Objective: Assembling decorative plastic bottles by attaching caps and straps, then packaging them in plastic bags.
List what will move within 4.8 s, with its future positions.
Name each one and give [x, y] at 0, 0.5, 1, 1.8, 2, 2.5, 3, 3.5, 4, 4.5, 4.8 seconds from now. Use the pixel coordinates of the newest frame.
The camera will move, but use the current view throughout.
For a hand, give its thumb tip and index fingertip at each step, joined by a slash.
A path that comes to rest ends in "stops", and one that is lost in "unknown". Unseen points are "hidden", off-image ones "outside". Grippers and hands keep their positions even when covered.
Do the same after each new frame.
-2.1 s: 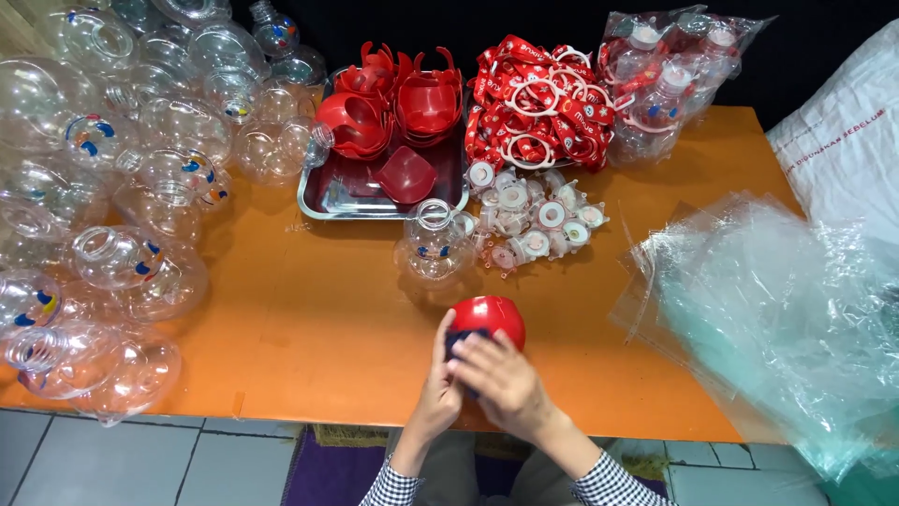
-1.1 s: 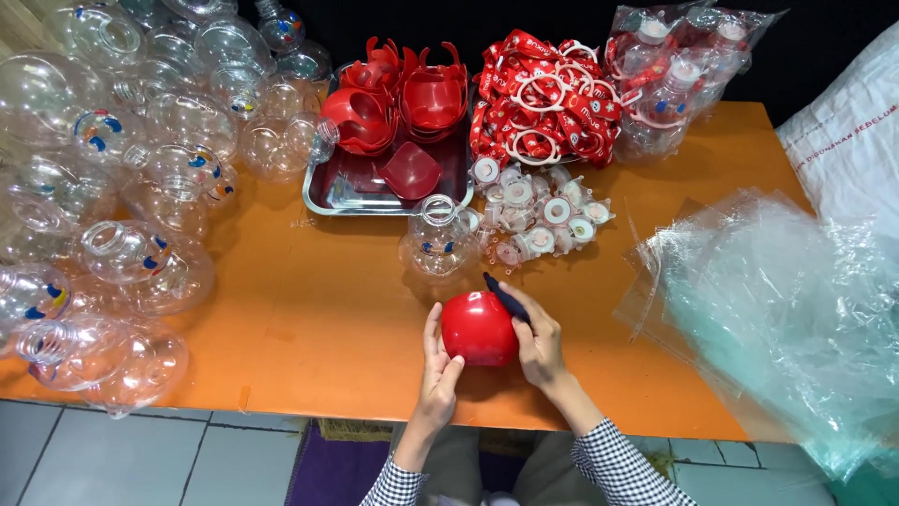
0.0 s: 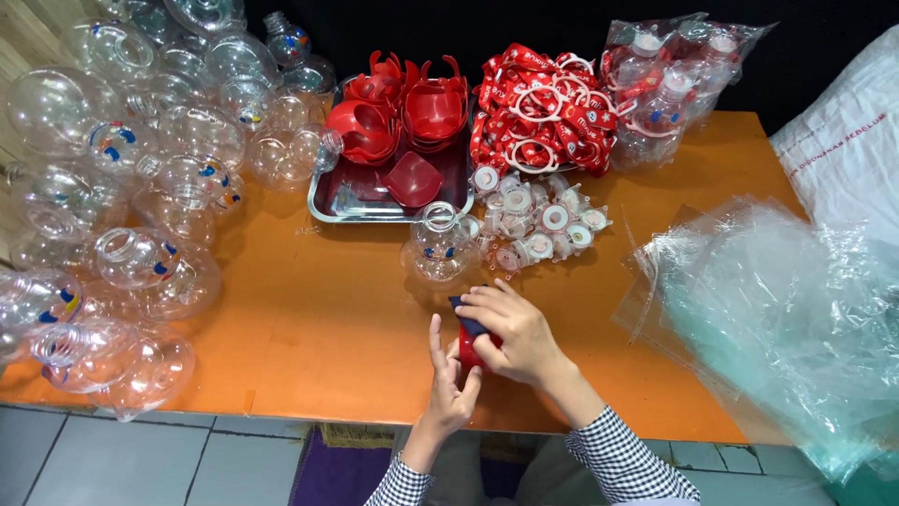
red plastic bottle shell: [475, 344] [475, 346] [482, 336] [472, 324] [471, 326] [465, 320] [454, 319] [471, 319] [490, 325] [488, 321] [488, 337]
dark navy cloth: [472, 318] [475, 315] [501, 309] [493, 347] [503, 332] [492, 334] [491, 352] [573, 345] [472, 357] [467, 341] [501, 299]
left hand: [477, 367]/[434, 319] [476, 369]/[436, 322] [477, 364]/[439, 315] [451, 351]/[437, 312] [460, 357]/[452, 321] [446, 348]/[441, 313] [428, 339]/[423, 311] [446, 344]/[436, 315] [473, 369]/[442, 315] [466, 357]/[440, 310] [475, 360]/[443, 310]
right hand: [485, 334]/[460, 312] [486, 334]/[464, 308] [515, 331]/[497, 300] [500, 389]/[485, 355] [514, 368]/[497, 328] [492, 367]/[482, 336] [502, 378]/[484, 358] [599, 360]/[589, 332] [490, 383]/[469, 365] [479, 380]/[457, 361] [518, 307]/[496, 293]

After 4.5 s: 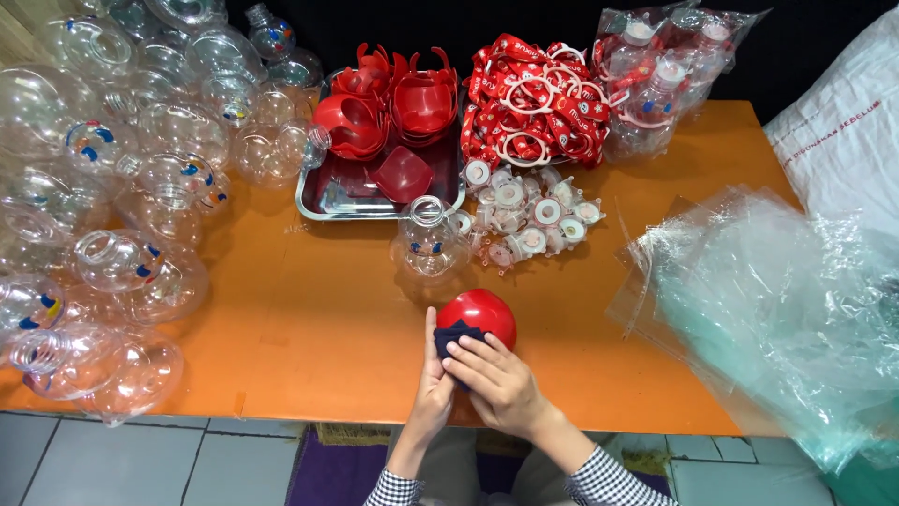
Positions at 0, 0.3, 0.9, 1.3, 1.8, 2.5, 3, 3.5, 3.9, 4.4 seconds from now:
red plastic bottle shell: [479, 320] [480, 337] [477, 326] [489, 326] [488, 328] [466, 339] [463, 334] [461, 333] [469, 335] [459, 347]
dark navy cloth: [458, 342] [491, 298] [453, 337] [443, 339] [444, 341] [463, 339] [454, 379] [470, 372] [486, 354] [470, 313]
left hand: [458, 357]/[431, 310] [466, 361]/[434, 310] [464, 365]/[430, 313] [467, 367]/[429, 314] [470, 376]/[435, 315] [416, 362]/[448, 313] [392, 353]/[432, 310] [395, 354]/[428, 311] [446, 352]/[443, 313] [447, 359]/[445, 319]
right hand: [471, 381]/[448, 363] [510, 306]/[488, 292] [482, 361]/[455, 340] [458, 364]/[440, 351] [468, 372]/[443, 357] [486, 377]/[464, 352] [477, 414]/[456, 402] [492, 411]/[467, 397] [496, 397]/[472, 380] [490, 339]/[472, 314]

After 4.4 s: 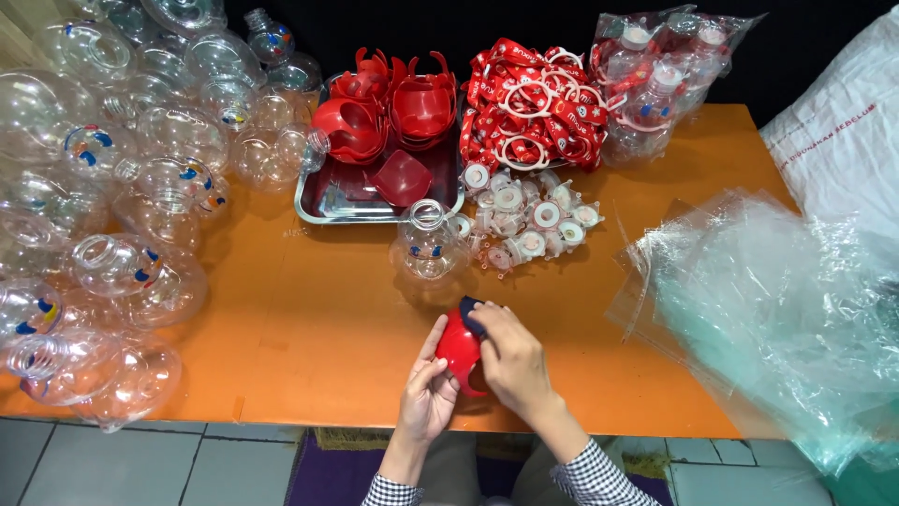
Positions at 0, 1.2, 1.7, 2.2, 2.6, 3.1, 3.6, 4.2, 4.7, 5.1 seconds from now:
red plastic bottle shell: [459, 347] [467, 339] [469, 347] [467, 336] [529, 254] [557, 250] [513, 248] [438, 259] [438, 259] [458, 248]
dark navy cloth: [473, 315] [551, 285] [562, 273] stops
clear bottle with printed face: [427, 246] [427, 246] [427, 246] [427, 246] [427, 246] [433, 254] [477, 316] stops
left hand: [447, 360]/[445, 319] [435, 354]/[434, 316] [437, 354]/[438, 318] [437, 347]/[434, 306] [443, 297]/[422, 257] [435, 284]/[410, 221] [475, 355]/[454, 288] [476, 356]/[466, 281] [476, 353]/[467, 287] [482, 349]/[464, 283]
right hand: [491, 340]/[472, 314] [569, 298]/[543, 278] [543, 296]/[564, 260] [487, 356]/[481, 299] [547, 263]/[549, 205] [582, 270]/[595, 224] [538, 249]/[527, 228] [496, 241]/[486, 233] [432, 222]/[422, 205] [469, 224]/[462, 210]

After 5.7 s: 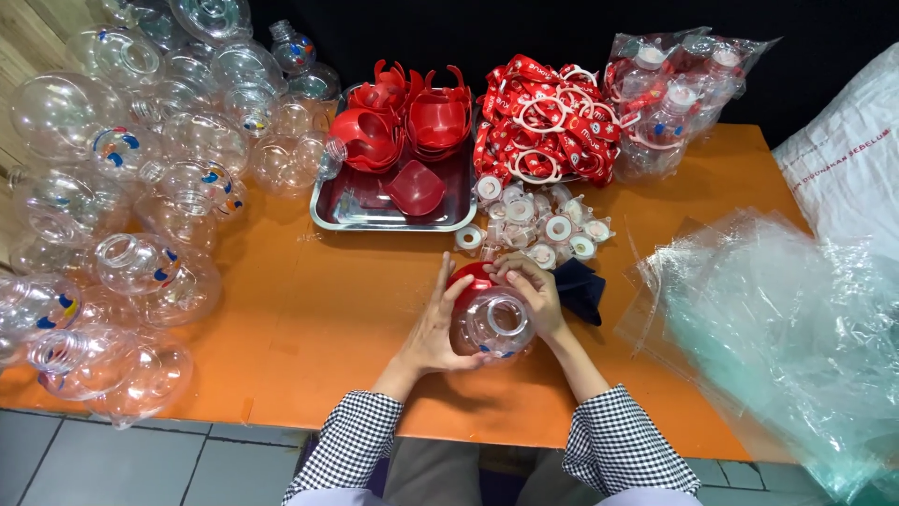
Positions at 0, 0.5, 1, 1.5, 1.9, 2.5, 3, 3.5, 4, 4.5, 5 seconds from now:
red plastic bottle shell: [473, 282] [479, 279] [478, 277] [479, 280] [481, 270] [487, 259] [477, 258] [474, 271] [462, 276] stops
clear bottle with printed face: [494, 326] [494, 326] [490, 321] [490, 325] [487, 327] [488, 326] [484, 321] [477, 331] [471, 322] [475, 315] [469, 313]
left hand: [493, 367]/[473, 277] [495, 368]/[483, 289] [491, 356]/[471, 300] [496, 363]/[461, 309] [492, 363]/[454, 320] [493, 365]/[461, 309] [491, 359]/[453, 280] [486, 370]/[465, 290] [478, 363]/[456, 289] [487, 353]/[457, 286] [482, 350]/[457, 281]
right hand: [509, 271]/[498, 276] [511, 270]/[500, 274] [506, 270]/[499, 275] [500, 277]/[492, 257] [506, 267]/[510, 254] [516, 259]/[525, 243] [501, 262]/[509, 248] [495, 273]/[498, 261] [484, 276]/[476, 269] [501, 276]/[479, 267] [483, 273]/[481, 276]

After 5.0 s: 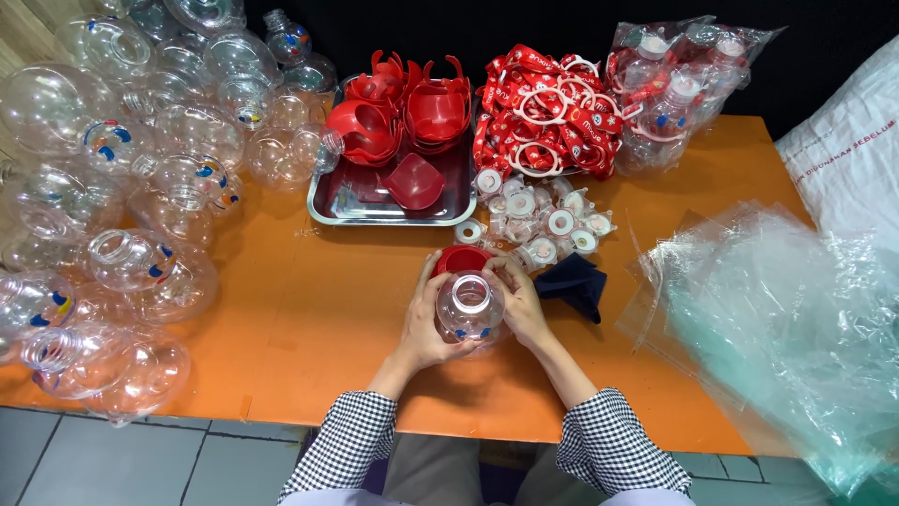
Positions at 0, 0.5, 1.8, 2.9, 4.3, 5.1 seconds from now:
red plastic bottle shell: [464, 264] [465, 265] [466, 267] [461, 270] [454, 288] [458, 288]
clear bottle with printed face: [469, 309] [470, 310] [471, 308] [469, 307] [460, 289] [463, 290]
left hand: [482, 346]/[456, 276] [484, 348]/[462, 277] [484, 343]/[452, 283] [481, 342]/[448, 298] [463, 316]/[428, 324] [465, 315]/[430, 312]
right hand: [483, 268]/[481, 271] [485, 270]/[477, 244] [487, 275]/[478, 248] [490, 276]/[477, 257] [495, 287]/[480, 270] [499, 287]/[486, 267]

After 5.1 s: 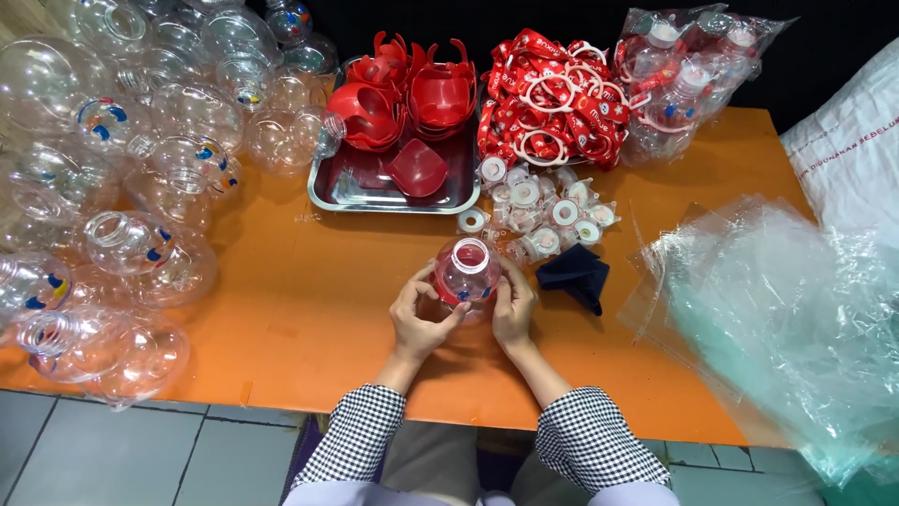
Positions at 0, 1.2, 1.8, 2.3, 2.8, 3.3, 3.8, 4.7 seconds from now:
white and clear bottle cap: [518, 252] [521, 253] [536, 244] [548, 261] [484, 248] [481, 249] [473, 251] [471, 253]
left hand: [469, 304]/[434, 301] [489, 322]/[439, 255] [484, 319]/[433, 256] [480, 316]/[433, 257] [504, 283]/[480, 234] [503, 287]/[473, 235] [494, 281]/[474, 240] [494, 291]/[470, 239]
right hand: [503, 277]/[491, 257] [523, 262]/[516, 237] [521, 255]/[545, 229] [533, 275]/[560, 253] [475, 266]/[493, 230] [470, 278]/[509, 216] [464, 269]/[472, 258] [456, 258]/[486, 245]

